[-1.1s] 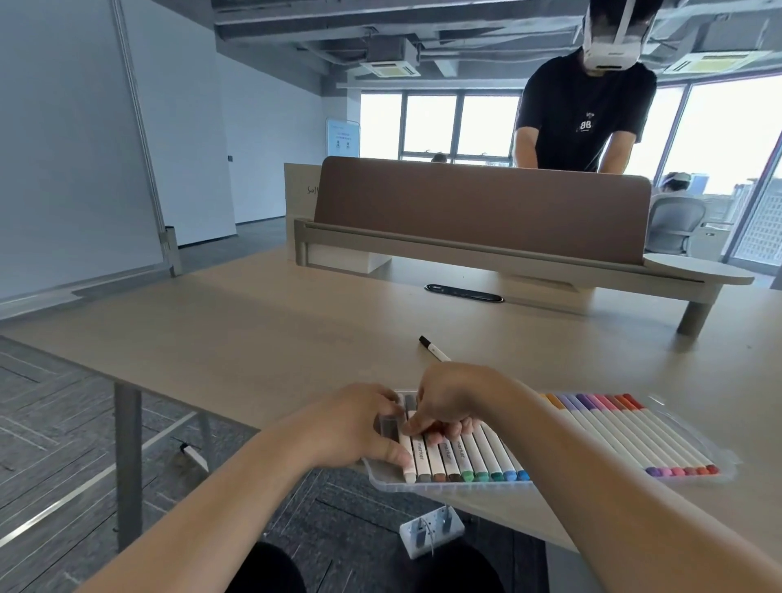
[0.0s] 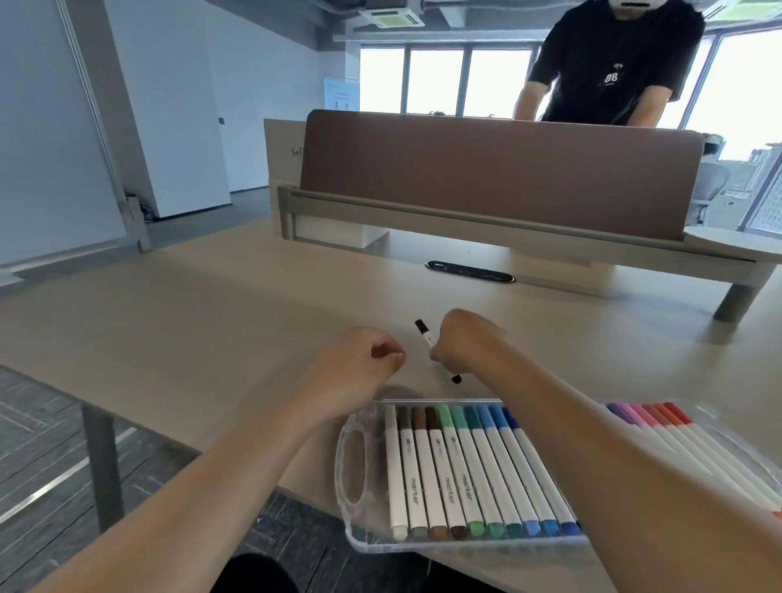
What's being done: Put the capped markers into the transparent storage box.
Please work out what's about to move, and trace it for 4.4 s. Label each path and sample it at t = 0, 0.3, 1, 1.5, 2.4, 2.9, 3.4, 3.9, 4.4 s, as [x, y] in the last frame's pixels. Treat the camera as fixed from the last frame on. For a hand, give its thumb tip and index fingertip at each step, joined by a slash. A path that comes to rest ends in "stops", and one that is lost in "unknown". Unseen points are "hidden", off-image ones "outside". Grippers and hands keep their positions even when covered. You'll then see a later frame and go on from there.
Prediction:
white marker with black cap: [437, 351] [405, 403] [376, 503] [400, 494] [400, 494] [400, 494] [400, 494] hidden hidden
transparent marker storage box: [574, 471] [574, 471] [574, 471] [574, 471] [521, 453] [595, 478] [509, 488] [460, 484] [454, 473]
left hand: [403, 350]/[408, 352] [380, 376]/[385, 358] [394, 478]/[378, 467] [444, 435]/[442, 427] [687, 482]/[675, 497] outside/[731, 360] [477, 308]/[462, 341] [364, 465]/[350, 515] [352, 461]/[354, 478]
right hand: [438, 354]/[449, 352] [410, 397]/[424, 417] [392, 466]/[423, 479] [455, 427]/[468, 454] [765, 467]/outside outside [512, 315]/[494, 308] [418, 429]/[416, 441] [428, 429]/[424, 441]

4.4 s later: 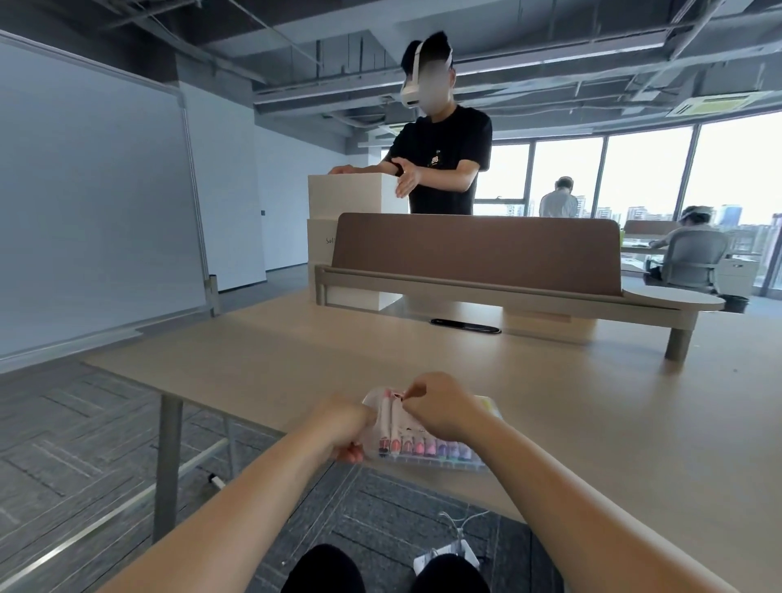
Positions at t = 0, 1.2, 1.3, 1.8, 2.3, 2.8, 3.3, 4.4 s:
transparent marker storage box: [428, 434] [401, 367] [399, 366] [399, 367] [362, 372] [159, 308] [49, 320] [35, 323]
left hand: [365, 422]/[366, 437] [380, 296]/[382, 312] [374, 302]/[374, 314] [372, 308]/[367, 309] [318, 293]/[340, 316] [81, 330]/[131, 357] outside/[6, 356] outside
right hand: [409, 400]/[407, 408] [439, 288]/[432, 314] [437, 300]/[434, 313] [437, 314]/[435, 316] [375, 281]/[404, 311] [253, 229]/[251, 268] [158, 278]/[142, 300] [83, 320]/[108, 309]

